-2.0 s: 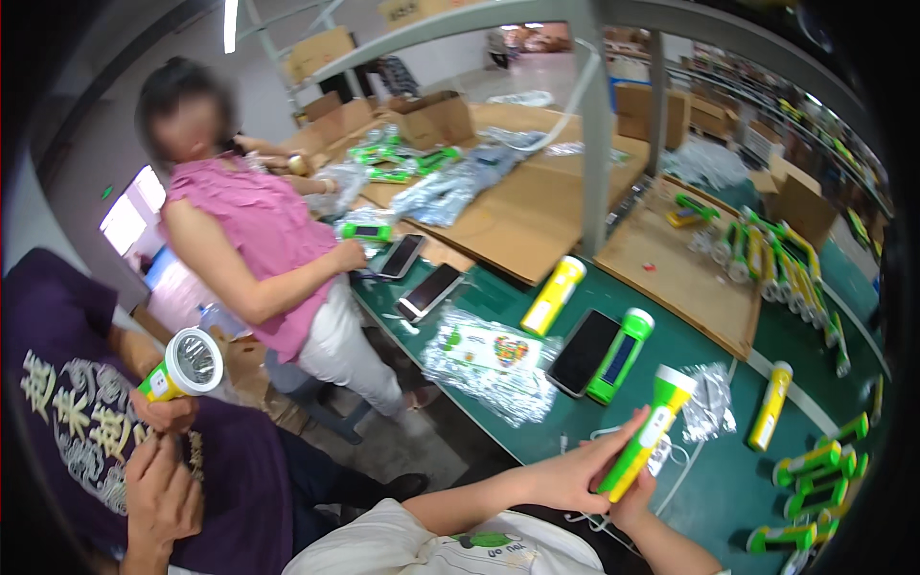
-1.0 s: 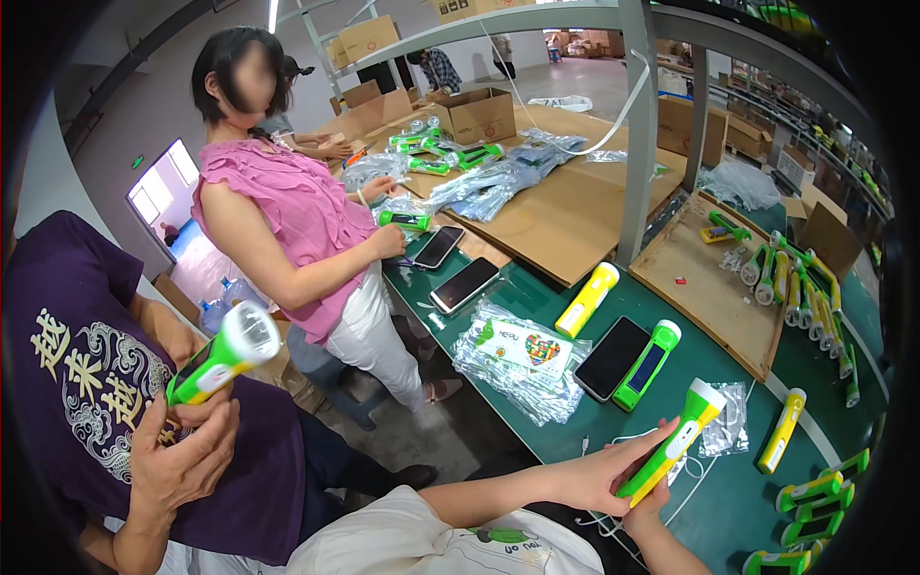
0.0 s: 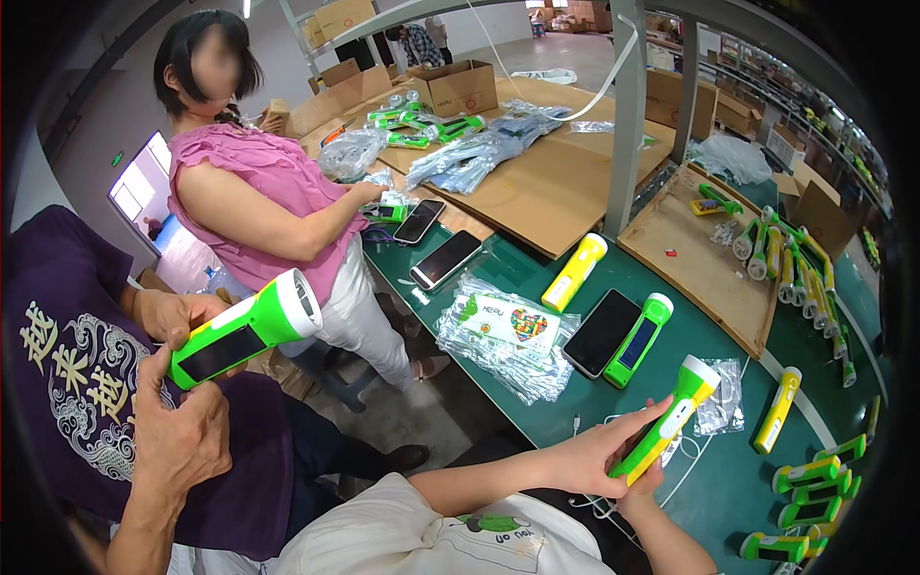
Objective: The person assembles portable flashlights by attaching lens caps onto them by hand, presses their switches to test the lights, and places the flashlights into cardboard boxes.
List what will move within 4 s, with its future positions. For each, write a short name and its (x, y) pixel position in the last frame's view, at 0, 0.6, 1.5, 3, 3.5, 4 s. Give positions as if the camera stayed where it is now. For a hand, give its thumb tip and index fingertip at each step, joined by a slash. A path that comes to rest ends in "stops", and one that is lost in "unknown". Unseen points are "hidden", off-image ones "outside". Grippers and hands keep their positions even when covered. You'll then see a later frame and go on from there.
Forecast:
green and yellow solar flashlight: (664, 423) (666, 419) (650, 403) (674, 337) (677, 348) (677, 348)
green and yellow solar flashlight: (778, 411) (778, 411) (778, 411) (745, 437) (720, 434) (688, 423)
left hand: (624, 481)/(667, 392) (641, 478)/(670, 393) (621, 458)/(634, 390) (656, 369)/(667, 340) (677, 474)/(705, 407) (646, 423)/(691, 431)
right hand: (668, 454)/(651, 403) (668, 453)/(650, 403) (634, 444)/(634, 407) (689, 493)/(740, 438) (644, 508)/(720, 441) (721, 486)/(723, 442)

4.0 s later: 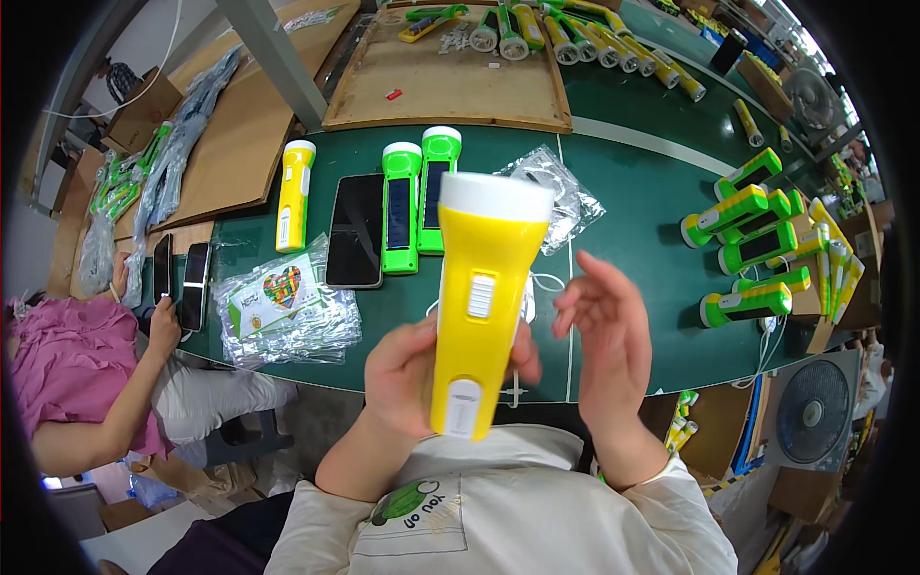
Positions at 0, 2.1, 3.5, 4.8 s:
green and yellow solar flashlight: (480, 305) (503, 339) (503, 334) (667, 453)
left hand: (430, 332)/(519, 283) (438, 304)/(540, 385) (440, 311)/(541, 369) (611, 478)/(620, 457)
right hand: (617, 331)/(582, 259) (553, 276)/(494, 265) (530, 286)/(523, 236) (681, 428)/(672, 395)

